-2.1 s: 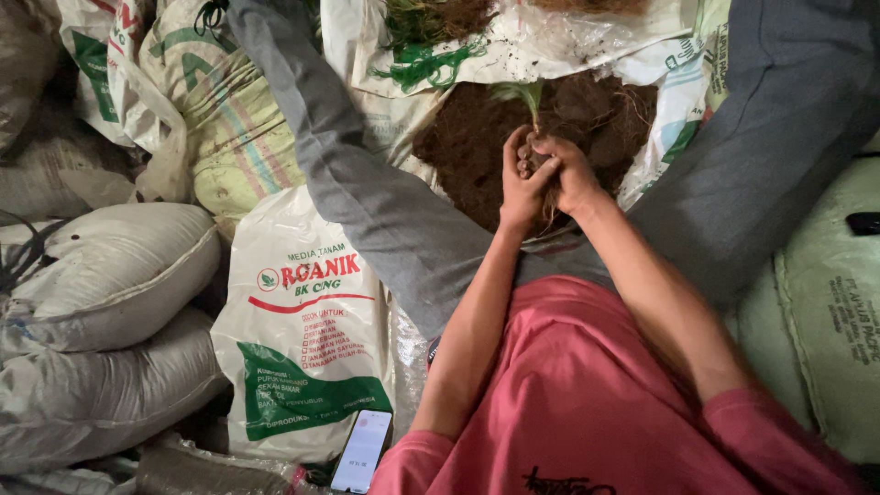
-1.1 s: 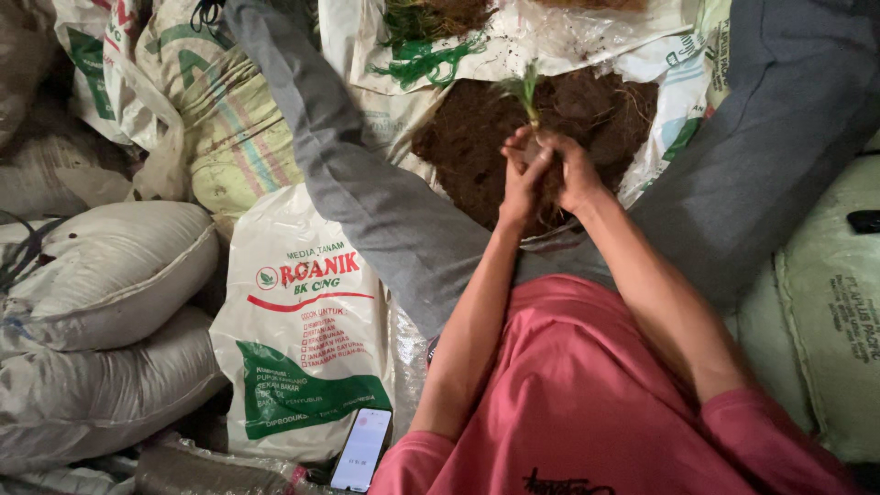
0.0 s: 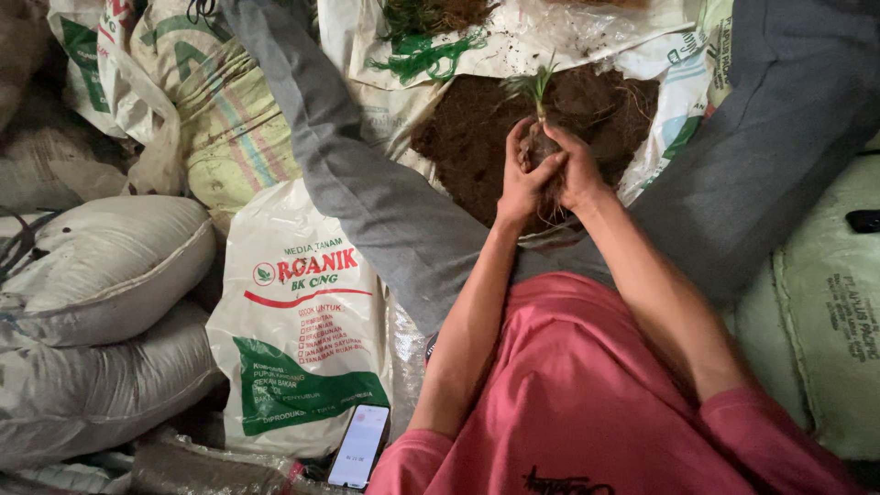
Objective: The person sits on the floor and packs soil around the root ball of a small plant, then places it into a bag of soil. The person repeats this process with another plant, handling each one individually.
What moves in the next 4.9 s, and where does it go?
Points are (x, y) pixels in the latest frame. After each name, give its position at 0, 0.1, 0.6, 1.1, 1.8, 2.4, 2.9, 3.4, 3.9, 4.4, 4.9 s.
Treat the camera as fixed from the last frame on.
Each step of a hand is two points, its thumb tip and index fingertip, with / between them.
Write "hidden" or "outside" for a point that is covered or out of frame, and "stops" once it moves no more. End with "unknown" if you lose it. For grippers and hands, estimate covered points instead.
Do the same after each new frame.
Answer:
left hand: (557, 158)/(529, 121) (558, 156)/(531, 122) (555, 160)/(530, 122) (537, 151)/(532, 128) (535, 147)/(534, 129) (552, 154)/(532, 121) (553, 158)/(545, 137) (565, 166)/(540, 127) (558, 163)/(536, 128) (543, 153)/(540, 137) (548, 152)/(533, 128)

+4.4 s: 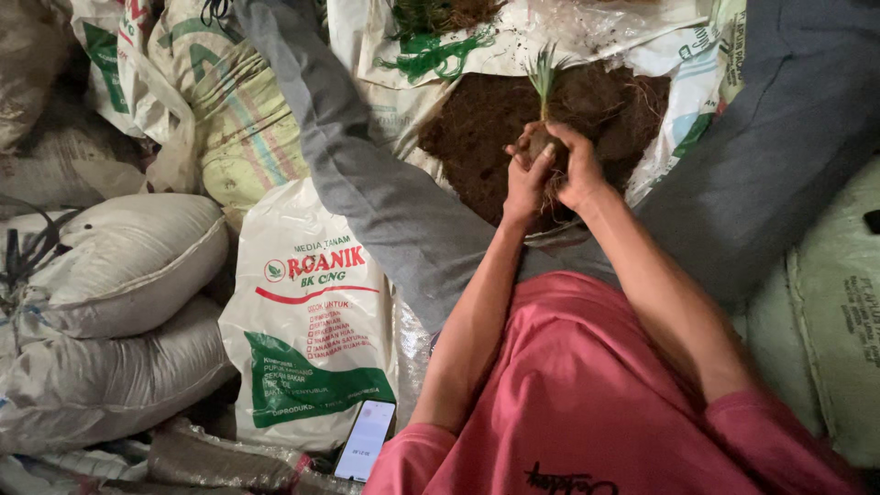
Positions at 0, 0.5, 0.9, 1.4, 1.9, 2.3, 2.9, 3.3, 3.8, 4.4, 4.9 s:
small green plant with soil root ball: (543, 142) (548, 141) (552, 143) (553, 138) (560, 136) (557, 138) (550, 141) (549, 139) (548, 140) (551, 141) (544, 138)
left hand: (550, 149)/(548, 133) (555, 148)/(540, 123) (543, 146)/(544, 127) (552, 148)/(535, 121) (564, 155)/(543, 122) (558, 150)/(547, 124) (552, 146)/(542, 127) (549, 149)/(547, 131) (543, 144)/(549, 133) (537, 142)/(540, 124) (546, 142)/(534, 124)
right hand: (552, 125)/(533, 137) (556, 123)/(547, 129) (554, 124)/(535, 134) (564, 117)/(549, 123) (585, 106)/(553, 121) (568, 117)/(549, 127) (557, 123)/(545, 129) (559, 121)/(538, 131) (547, 126)/(531, 136) (551, 123)/(535, 129) (549, 117)/(539, 127)

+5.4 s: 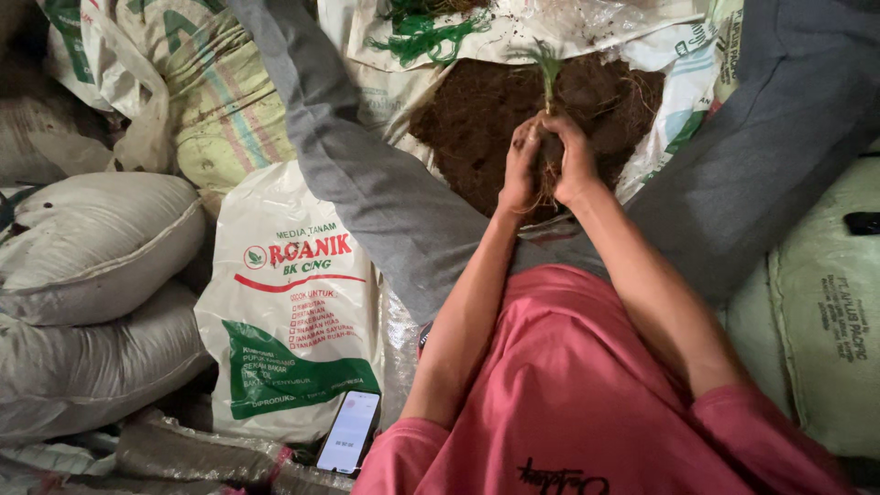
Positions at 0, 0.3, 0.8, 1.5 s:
left hand: (534, 134)/(542, 120) (554, 138)/(525, 111) (563, 145)/(527, 111) (548, 136)/(530, 113)

